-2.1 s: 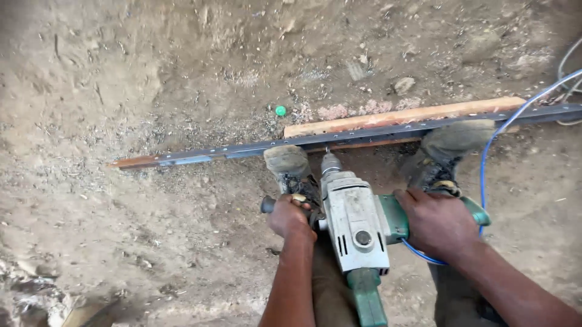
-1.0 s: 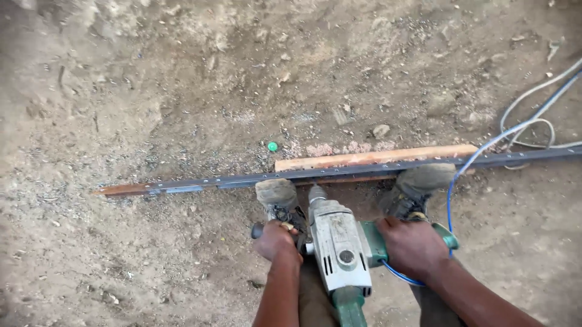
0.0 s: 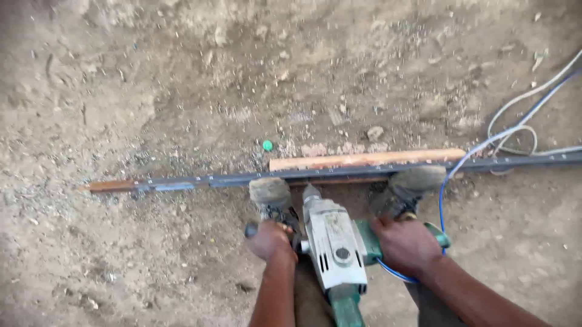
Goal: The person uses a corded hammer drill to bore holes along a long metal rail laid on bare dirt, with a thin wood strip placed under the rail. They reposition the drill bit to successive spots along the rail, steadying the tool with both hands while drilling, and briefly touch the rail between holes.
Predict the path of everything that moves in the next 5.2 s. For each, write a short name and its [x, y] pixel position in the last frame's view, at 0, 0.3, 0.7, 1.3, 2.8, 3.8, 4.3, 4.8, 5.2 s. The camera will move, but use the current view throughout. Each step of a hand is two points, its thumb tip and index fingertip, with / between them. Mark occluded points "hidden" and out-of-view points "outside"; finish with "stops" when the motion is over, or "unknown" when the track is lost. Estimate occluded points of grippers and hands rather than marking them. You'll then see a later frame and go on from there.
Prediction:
gray and green corded hammer drill: [335, 242] [330, 235] [328, 233] [332, 238] outside [378, 290] [306, 269] [305, 256] [302, 257]
left hand: [289, 232]/[285, 232] [286, 221]/[286, 221] [281, 220]/[287, 222] [288, 235]/[283, 241] outside [305, 258]/[299, 265] [247, 231]/[247, 233] [247, 222]/[248, 223] [249, 226]/[250, 229]
right hand: [399, 242]/[388, 227] [390, 226]/[386, 220] [384, 228]/[376, 220] [391, 242]/[379, 224] outside/[384, 314] [438, 306]/[419, 276] [352, 288]/[343, 251] [353, 267]/[340, 231] [353, 261]/[341, 233]

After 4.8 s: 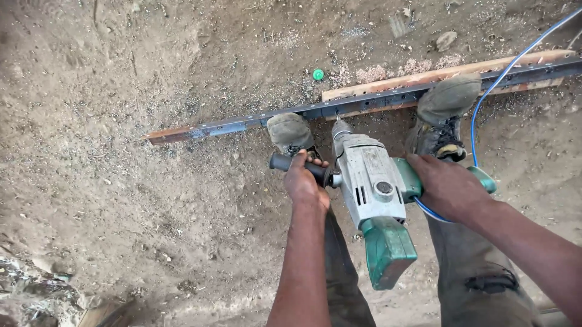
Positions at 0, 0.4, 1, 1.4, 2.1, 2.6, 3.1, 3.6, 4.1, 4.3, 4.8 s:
gray and green corded hammer drill: [371, 182] [368, 183] [369, 186] [372, 177] [368, 173] [375, 168] [358, 169] [359, 171] [365, 170] [370, 170] [343, 165]
left hand: [305, 153]/[305, 153] [306, 158]/[308, 160] [300, 162]/[312, 170] [297, 145]/[312, 153] [298, 146]/[308, 145] [300, 157]/[307, 150] [300, 169]/[312, 158] [302, 165]/[307, 157] [295, 163]/[299, 160] [309, 176]/[305, 173] [320, 162]/[322, 167]
right hand: [428, 189]/[408, 153] [426, 182]/[410, 154] [428, 172]/[423, 165] [425, 170]/[422, 161] [422, 168]/[416, 156] [424, 162]/[415, 147] [421, 163]/[410, 147] [422, 159]/[413, 147] [424, 156]/[414, 147] [424, 155]/[414, 147] [416, 149]/[417, 156]

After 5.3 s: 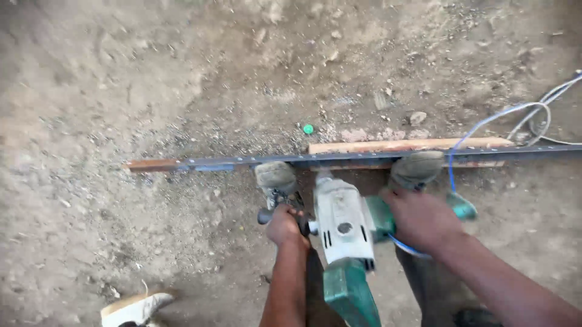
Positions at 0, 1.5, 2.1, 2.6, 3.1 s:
gray and green corded hammer drill: [341, 221] outside outside outside [491, 295]
left hand: [280, 204]/[284, 210] [388, 312]/[379, 314] outside [386, 303]/[387, 318] [424, 284]/[431, 296]
right hand: [393, 218]/[379, 200] outside/[491, 299] outside/[473, 308] [495, 312]/[460, 274] [489, 241]/[463, 220]

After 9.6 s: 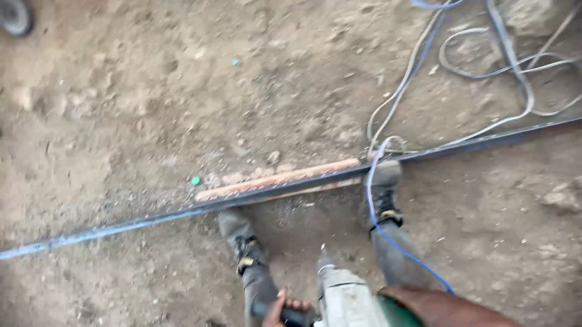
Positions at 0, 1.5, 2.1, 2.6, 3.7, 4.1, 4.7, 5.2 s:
gray and green corded hammer drill: [350, 305] [387, 239] [377, 229] [382, 226] [387, 229] [378, 226] [379, 244] [359, 245]
left hand: [284, 291]/[292, 300] [328, 205]/[334, 214] [324, 213]/[331, 216] [327, 213]/[333, 214] [332, 216]/[333, 213] [328, 218]/[331, 222] [322, 218]/[324, 222] [305, 219]/[306, 221]

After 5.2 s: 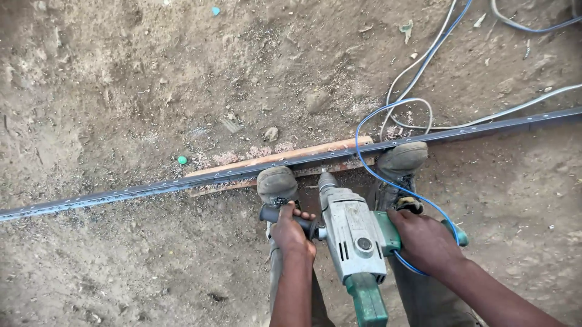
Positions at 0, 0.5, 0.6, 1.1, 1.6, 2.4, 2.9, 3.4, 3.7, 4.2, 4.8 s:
gray and green corded hammer drill: [355, 234] [356, 230] [358, 233] [352, 229] [353, 217] [347, 215] [346, 209] [352, 232] [334, 247] [323, 238] [323, 235]
left hand: [294, 204]/[294, 207] [295, 197]/[296, 201] [295, 200]/[295, 202] [289, 195]/[291, 199] [289, 193]/[289, 193] [287, 205]/[288, 203] [289, 197]/[292, 196] [292, 209]/[295, 212] [273, 221]/[274, 224] [267, 211]/[269, 215] [265, 210]/[270, 218]
right hand: [408, 238]/[393, 217] [407, 235]/[393, 213] [409, 232]/[395, 213] [400, 229]/[398, 218] [398, 219]/[399, 208] [400, 208]/[394, 203] [396, 201]/[394, 194] [407, 245]/[399, 231] [387, 256]/[377, 235] [373, 244]/[362, 222] [374, 241]/[362, 219]

